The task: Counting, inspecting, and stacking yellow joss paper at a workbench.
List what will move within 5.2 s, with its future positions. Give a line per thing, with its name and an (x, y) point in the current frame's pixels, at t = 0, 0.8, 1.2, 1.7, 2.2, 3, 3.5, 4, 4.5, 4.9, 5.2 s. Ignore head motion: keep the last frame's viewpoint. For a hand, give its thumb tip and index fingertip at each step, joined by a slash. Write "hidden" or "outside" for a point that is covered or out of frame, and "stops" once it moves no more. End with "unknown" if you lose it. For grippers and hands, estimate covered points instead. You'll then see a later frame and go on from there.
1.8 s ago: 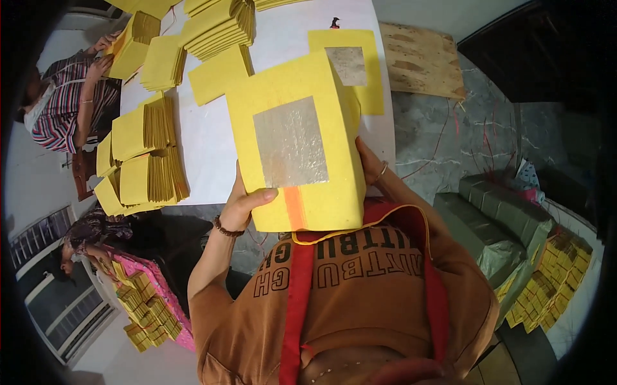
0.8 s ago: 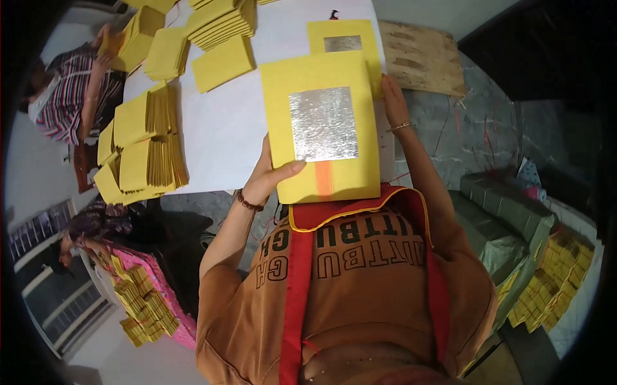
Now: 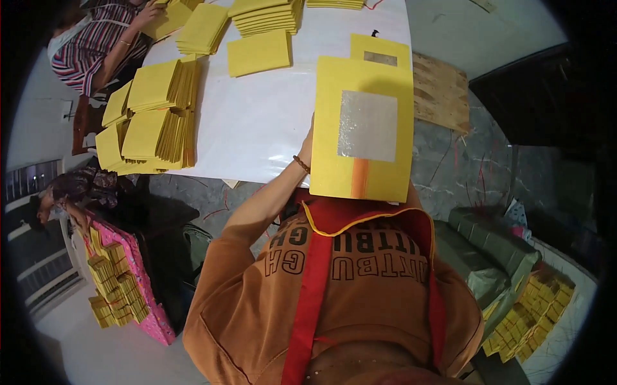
thick stack of yellow joss paper with silver foil: (364, 130) (362, 172) stops
left hand: (328, 126)/(331, 118) (340, 144)/(347, 108) (339, 193)/(358, 159) (339, 188)/(353, 166) (337, 185)/(351, 170) (331, 167)/(347, 165) (338, 188)/(349, 174) (336, 186)/(348, 174) (334, 156)/(333, 150) (332, 158)/(332, 157) (331, 160)/(330, 161)
right hand: (416, 174)/(407, 155) (450, 182)/(431, 128) (416, 162)/(395, 146) (410, 146)/(394, 145) (411, 142)/(395, 143) (394, 151)/(396, 137) (393, 152)/(393, 140) (393, 151)/(393, 139) (408, 157)/(403, 136) (409, 158)/(403, 135) (415, 158)/(403, 133)

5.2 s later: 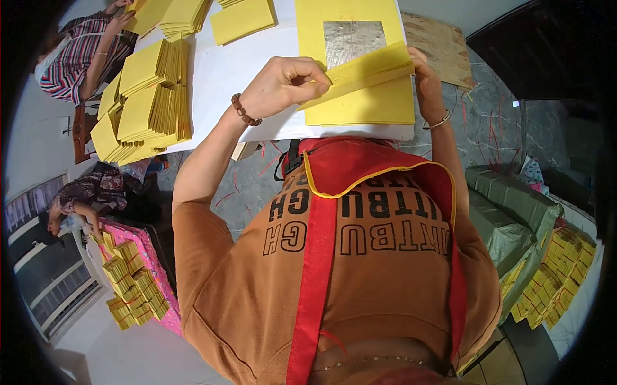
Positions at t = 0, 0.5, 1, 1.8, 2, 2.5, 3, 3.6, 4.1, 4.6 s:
small batch of yellow joss sheets: (355, 48) (355, 47) (357, 54) (352, 61) (352, 62) (357, 50) (349, 54) (358, 55) (240, 3) (246, 19)
left hand: (321, 89)/(321, 92) (323, 85)/(323, 74) (311, 86)/(333, 68) (315, 56)/(315, 54) (316, 54)/(311, 53) (354, 104)/(369, 59) (335, 120)/(354, 88) (358, 99)/(374, 69) (244, 23)/outside (248, 31)/(255, 18)
right hand: (415, 81)/(397, 61) (394, 78)/(394, 63) (398, 82)/(396, 69) (394, 65)/(400, 42) (391, 65)/(396, 45) (391, 66)/(398, 48) (362, 82)/(363, 58) (387, 85)/(378, 67) (418, 82)/(411, 62) (409, 89)/(405, 70)

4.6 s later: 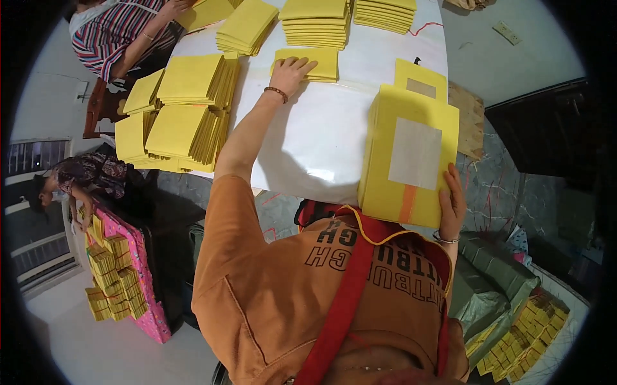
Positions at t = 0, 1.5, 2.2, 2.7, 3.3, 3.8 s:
left hand: (304, 75)/(315, 63) (354, 108)/(369, 85) (393, 213)/(409, 196) (385, 205)/(408, 196) (385, 212)/(408, 212) (392, 218)/(408, 207)
right hand: (443, 191)/(444, 173) (447, 189)/(439, 176) (447, 181)/(436, 172) (451, 183)/(436, 173) stops

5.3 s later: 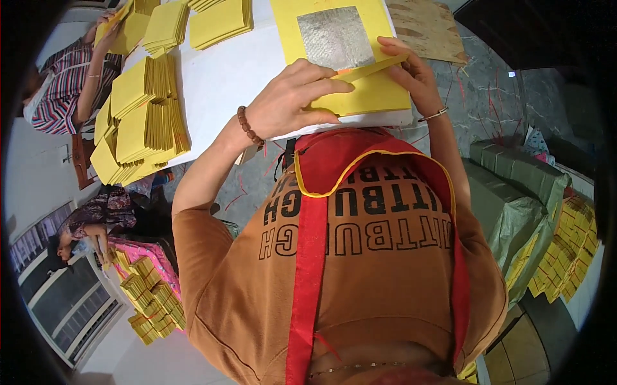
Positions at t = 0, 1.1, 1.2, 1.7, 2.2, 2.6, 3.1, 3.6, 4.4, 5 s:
small batch of yellow joss sheets: (336, 41) (344, 55) (345, 61) (350, 67) (343, 65) (344, 64) (334, 57) (337, 57) outside (230, 19)
left hand: (335, 120)/(350, 88) (298, 88)/(316, 66) (297, 91)/(316, 70) (309, 72)/(306, 71) (303, 70)/(296, 55) (302, 69)/(293, 39) (355, 114)/(370, 68) (353, 118)/(364, 82) (254, 22)/outside (224, 36)/(230, 19)
right hand: (389, 69)/(382, 50) (400, 78)/(392, 66) (402, 81)/(395, 71) (398, 83)/(398, 68) (389, 65)/(389, 44) (385, 55)/(384, 37) (384, 51)/(382, 38) (368, 82)/(368, 52) (414, 61)/(422, 26) (392, 82)/(388, 57)

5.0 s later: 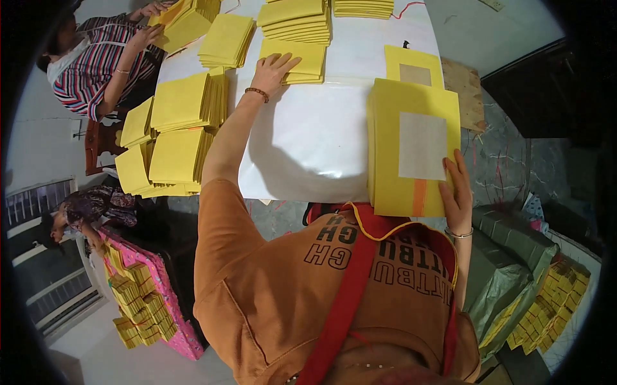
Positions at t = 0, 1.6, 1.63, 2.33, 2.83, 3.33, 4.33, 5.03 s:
small batch of yellow joss sheets: hidden (424, 154) (425, 155) (421, 148) (421, 151) (422, 149) (418, 173) (411, 160)
left hand: (286, 75)/(298, 59) (397, 208)/(411, 192) (398, 208)/(409, 195) (391, 191)/(386, 187) (394, 208)/(411, 208) (395, 205)/(409, 198) (376, 197)/(391, 190) (380, 144)/(366, 110)
right hand: (444, 185)/(447, 162) (457, 169)/(443, 157) (458, 170)/(443, 156) (461, 178)/(445, 155) (438, 190)/(439, 168) (446, 184)/(440, 169) (437, 199)/(436, 191) (440, 160)/(447, 136)

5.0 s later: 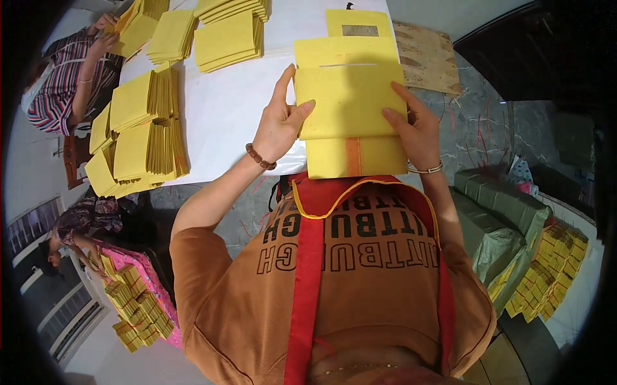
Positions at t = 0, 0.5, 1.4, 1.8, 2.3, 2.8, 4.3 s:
small batch of yellow joss sheets: (351, 116) (351, 118) (339, 113) (213, 24) (228, 38) (231, 39) (235, 54)
left hand: (311, 103)/(295, 72) (352, 153)/(364, 118) (354, 122)/(369, 94) (219, 44)/(232, 19) (227, 57)/(241, 37) (236, 68)/(240, 38) (336, 169)/(345, 155)
right hand: (386, 112)/(393, 86) (386, 111)/(391, 88) (406, 112)/(392, 86) (406, 111)/(396, 89) (397, 115)/(390, 95) (390, 120)/(389, 94) (384, 115)/(382, 92)

